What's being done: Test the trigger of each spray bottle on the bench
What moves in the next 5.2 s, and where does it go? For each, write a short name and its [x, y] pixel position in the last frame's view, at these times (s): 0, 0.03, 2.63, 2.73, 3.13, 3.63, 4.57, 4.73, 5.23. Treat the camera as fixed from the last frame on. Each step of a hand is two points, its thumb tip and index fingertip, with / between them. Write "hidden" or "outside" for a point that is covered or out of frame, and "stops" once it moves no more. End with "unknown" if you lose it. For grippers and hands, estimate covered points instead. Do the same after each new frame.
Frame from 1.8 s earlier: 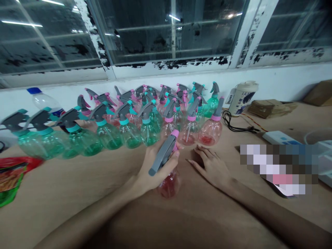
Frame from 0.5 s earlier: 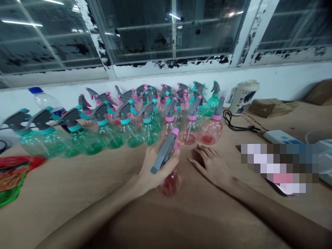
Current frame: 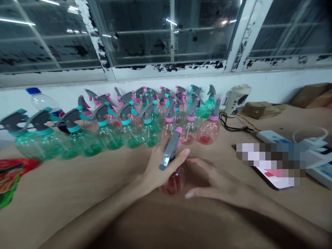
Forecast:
pink spray bottle with grey trigger head: [172, 166] [173, 166] hidden hidden hidden [233, 127] stops
green spray bottle with grey trigger head: [24, 140] [24, 140] [39, 147] [40, 147] outside [129, 166] [172, 160] [171, 160] [174, 164]
left hand: [187, 151]/[183, 147] [189, 151]/[184, 146] [34, 147]/[31, 144] [36, 146]/[33, 143] [3, 152]/outside [156, 180]/[144, 156] [162, 177]/[161, 168] [161, 175]/[161, 172] [161, 178]/[163, 172]

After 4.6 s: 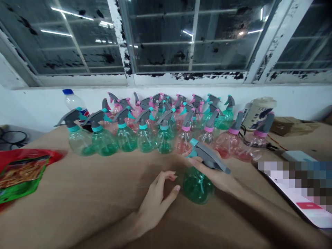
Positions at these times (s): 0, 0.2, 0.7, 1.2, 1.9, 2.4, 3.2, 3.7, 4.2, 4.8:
green spray bottle with grey trigger head: [200, 174] [201, 175] [203, 178] [202, 179] [203, 180] [203, 180] [204, 190] [206, 192] stops
left hand: [176, 187]/[175, 176] [175, 185]/[176, 181] [175, 187]/[177, 181] [175, 188]/[177, 182] stops
right hand: [191, 160]/[191, 160] [191, 159]/[194, 164] [192, 164]/[187, 158] [193, 166]/[189, 163] [192, 165]/[190, 159] [193, 169]/[189, 166] [190, 178]/[183, 169] [191, 176]/[194, 182] [189, 183]/[185, 168] [190, 180]/[185, 170]

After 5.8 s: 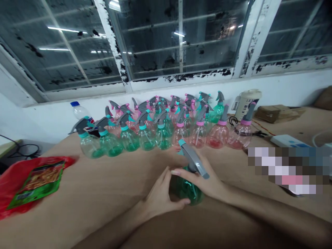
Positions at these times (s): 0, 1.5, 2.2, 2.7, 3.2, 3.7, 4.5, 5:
green spray bottle with grey trigger head: [189, 177] hidden hidden [69, 148] [71, 148] [70, 143] stops
green spray bottle with grey trigger head: [88, 141] [88, 141] [88, 141] [88, 141] [88, 141] [88, 146] [144, 153] [197, 159]
right hand: [174, 173]/[178, 152] [133, 194]/[135, 180] [143, 191]/[141, 181] [143, 191]/[141, 182] [142, 191]/[142, 181] [142, 191]/[142, 180] [146, 191]/[150, 162] [186, 148]/[188, 136]

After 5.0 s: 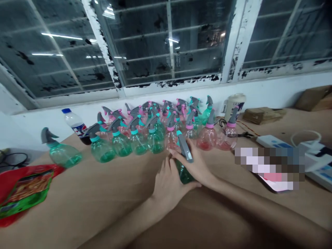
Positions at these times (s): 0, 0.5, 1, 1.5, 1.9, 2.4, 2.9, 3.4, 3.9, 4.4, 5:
green spray bottle with grey trigger head: [185, 163] [193, 169] [188, 165] stops
left hand: [194, 181]/[177, 157] [185, 193]/[182, 171] [163, 174]/[165, 164] stops
right hand: [173, 152]/[175, 141] [190, 161]/[184, 156] [182, 158]/[180, 157] [179, 158]/[177, 155] [176, 154]/[179, 157] [180, 157]/[177, 155] [186, 159]/[182, 157] [181, 158]/[176, 154] [177, 157]/[177, 157] [179, 157]/[175, 154] [177, 158]/[178, 159]

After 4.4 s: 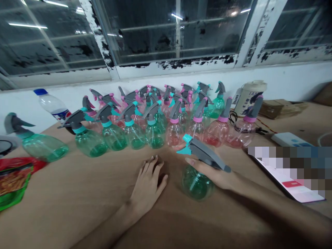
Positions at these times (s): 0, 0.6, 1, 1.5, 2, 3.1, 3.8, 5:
green spray bottle with grey trigger head: [199, 171] [199, 171] [198, 172] [199, 173] [200, 174] [191, 183] [55, 184] [58, 145]
left hand: [164, 175]/[164, 164] [164, 175]/[164, 164] [165, 175]/[164, 165] [164, 175]/[164, 165] [165, 175]/[164, 165] [187, 210]/[179, 175] [71, 196]/[44, 179] [71, 150]/[49, 139]
right hand: [187, 160]/[181, 155] [184, 161]/[185, 162] [183, 164]/[178, 153] [183, 163]/[177, 155] [182, 167]/[180, 159] [174, 176]/[172, 156] [125, 233]/[135, 161] [175, 209]/[169, 183]

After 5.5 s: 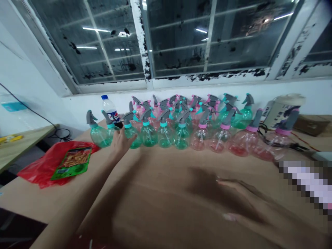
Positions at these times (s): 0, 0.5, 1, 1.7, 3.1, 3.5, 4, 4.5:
green spray bottle with grey trigger head: [131, 133] [131, 144] [192, 168] [235, 182] [230, 177] [231, 180] stops
left hand: [136, 134]/[127, 128] [137, 143]/[123, 137] [196, 172]/[186, 159] [212, 199]/[212, 174] [188, 175]/[192, 166] stops
right hand: [238, 225]/[228, 192] [228, 210]/[216, 186] [191, 169]/[200, 136] [221, 169]/[214, 157] [216, 167]/[210, 162] [215, 175]/[209, 163] [215, 173]/[207, 159] [216, 175]/[215, 171]

